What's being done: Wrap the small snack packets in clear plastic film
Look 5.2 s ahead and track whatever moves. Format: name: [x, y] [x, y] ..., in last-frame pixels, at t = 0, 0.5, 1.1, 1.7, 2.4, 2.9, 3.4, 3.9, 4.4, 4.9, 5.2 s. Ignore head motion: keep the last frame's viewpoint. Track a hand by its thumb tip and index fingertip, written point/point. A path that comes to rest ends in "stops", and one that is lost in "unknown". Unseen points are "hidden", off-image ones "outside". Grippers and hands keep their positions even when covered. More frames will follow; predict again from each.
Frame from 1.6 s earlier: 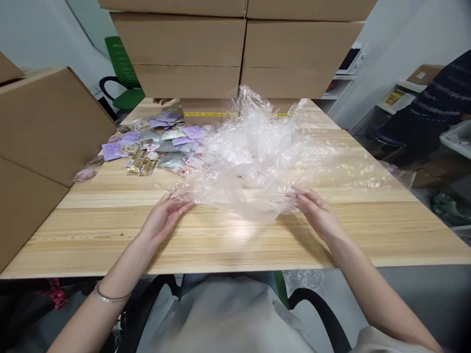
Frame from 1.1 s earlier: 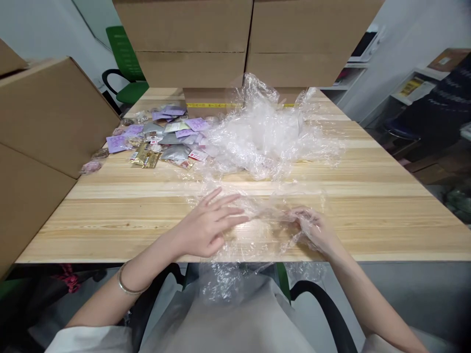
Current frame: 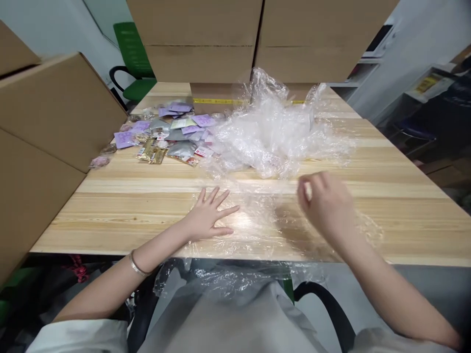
green and silver foil packets: hidden hidden hidden hidden [154, 133] [263, 216] [254, 210] [257, 203] [262, 202] [264, 207] [264, 207]
left hand: [232, 233]/[240, 207] [229, 229]/[236, 205] [192, 160]/[187, 137] [184, 142]/[187, 141] [131, 133]/[130, 129] [248, 194]/[246, 197] [243, 186]/[242, 192] [233, 183]/[232, 188] [243, 182]/[240, 187] [208, 184]/[195, 178] [209, 186]/[200, 187]
right hand: [300, 186]/[292, 184] [258, 194]/[255, 176] [258, 195]/[257, 177] [258, 194]/[256, 176] [246, 166]/[246, 152] [263, 144]/[251, 151] [269, 192]/[255, 180] [273, 195]/[277, 201] [277, 210]/[283, 222] [357, 231]/[378, 235] [320, 197]/[323, 203]

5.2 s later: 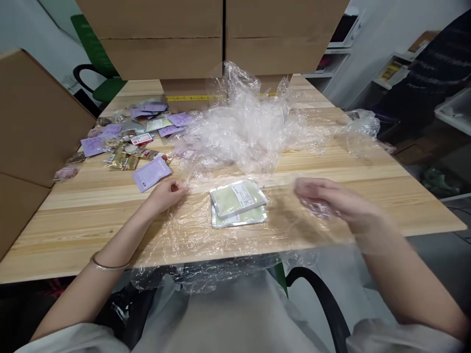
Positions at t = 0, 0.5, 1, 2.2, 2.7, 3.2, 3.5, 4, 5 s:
clear plastic film sheet: [239, 227] [221, 224] [217, 221] [234, 220] [235, 221] [240, 221] [241, 223] [240, 222] [243, 204]
left hand: [190, 188]/[180, 191] [217, 227]/[240, 227] [188, 257]/[198, 260] [245, 213]/[248, 193] [224, 216]/[228, 215] [242, 235]/[244, 208] [242, 245]/[255, 212] [205, 242]/[229, 227] [221, 205]/[215, 213]
right hand: [295, 189]/[298, 194] [199, 188]/[194, 201] [229, 208]/[222, 184] [238, 182]/[239, 168] [245, 173]/[244, 181] [213, 200]/[214, 183] [250, 159]/[252, 162] [283, 231]/[255, 214] [258, 209]/[271, 222]

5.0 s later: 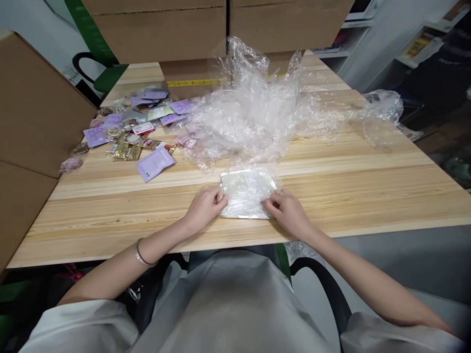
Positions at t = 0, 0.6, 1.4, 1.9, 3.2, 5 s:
clear plastic film sheet: [247, 194] [248, 192] [242, 185] [245, 190] [247, 192] [305, 75]
green and silver foil packets: [247, 194] [249, 191] [242, 184] [244, 189] [247, 192] [305, 75]
left hand: [224, 195]/[219, 203] [225, 215]/[245, 198] [225, 170]/[224, 177] [238, 216]/[246, 193] [247, 217]/[246, 184] [243, 200]/[249, 190]
right hand: [263, 199]/[277, 213] [260, 218]/[247, 194] [248, 168]/[261, 179] [250, 174]/[254, 172] [256, 189]/[261, 177] unknown

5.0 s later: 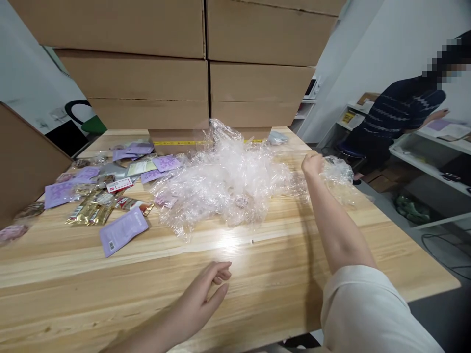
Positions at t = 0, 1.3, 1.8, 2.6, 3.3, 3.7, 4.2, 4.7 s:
purple snack packet: [124, 231] [124, 231] [125, 219] [212, 276] [212, 276] [212, 272] [212, 267] [218, 279]
clear plastic film sheet: hidden [203, 287] [201, 287] [209, 269] [201, 266] [196, 267] [209, 261] [214, 275]
left hand: [226, 285]/[232, 267] [153, 239]/[150, 249] [117, 245]/[121, 222] [187, 322]/[204, 305] [152, 276]/[153, 265] [179, 314]/[197, 296] [170, 293]/[190, 274] [167, 276]/[165, 284]

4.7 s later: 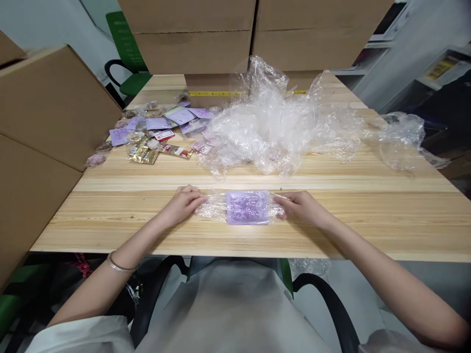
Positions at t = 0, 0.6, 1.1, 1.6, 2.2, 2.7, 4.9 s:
purple snack packet: [247, 207] [245, 206] [240, 199] [241, 190] [247, 181] [256, 177] [320, 93]
clear plastic film sheet: [243, 207] [243, 206] [239, 200] [247, 190] [246, 182] [256, 177] [320, 93]
left hand: [206, 198]/[203, 205] [224, 222]/[231, 201] [214, 213]/[227, 193] [234, 189]/[242, 177] [243, 176]/[244, 171] [260, 174]/[254, 169] [260, 214]/[259, 197]
right hand: [274, 198]/[283, 212] [252, 236]/[244, 207] [247, 205]/[240, 187] [252, 196]/[240, 176] [256, 180]/[252, 161] [261, 175]/[257, 169] unknown

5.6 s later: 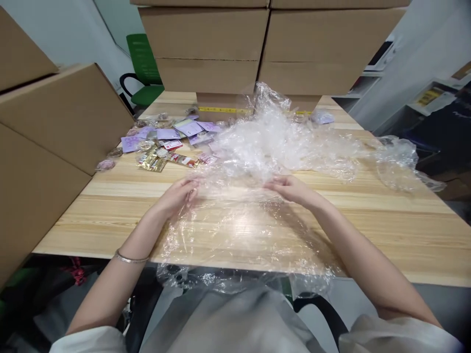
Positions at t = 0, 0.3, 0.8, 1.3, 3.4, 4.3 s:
clear plastic film sheet: [243, 235] [242, 238] [242, 238] [242, 238] [251, 243] [245, 226]
gold foil snack packet: [152, 163] [152, 163] [155, 173] [200, 175] [244, 210] [244, 210]
red and gold snack packet: [182, 161] [182, 161] [182, 161] [198, 170] hidden hidden
left hand: [203, 185]/[206, 184] [172, 171]/[171, 163] [149, 186]/[150, 180] [189, 181]/[184, 174] [229, 228]/[218, 230] [205, 204]/[210, 204]
right hand: [265, 187]/[265, 190] [273, 190]/[275, 173] [257, 198]/[254, 189] [260, 192]/[255, 183] [292, 213]/[291, 202] [279, 203]/[281, 208]

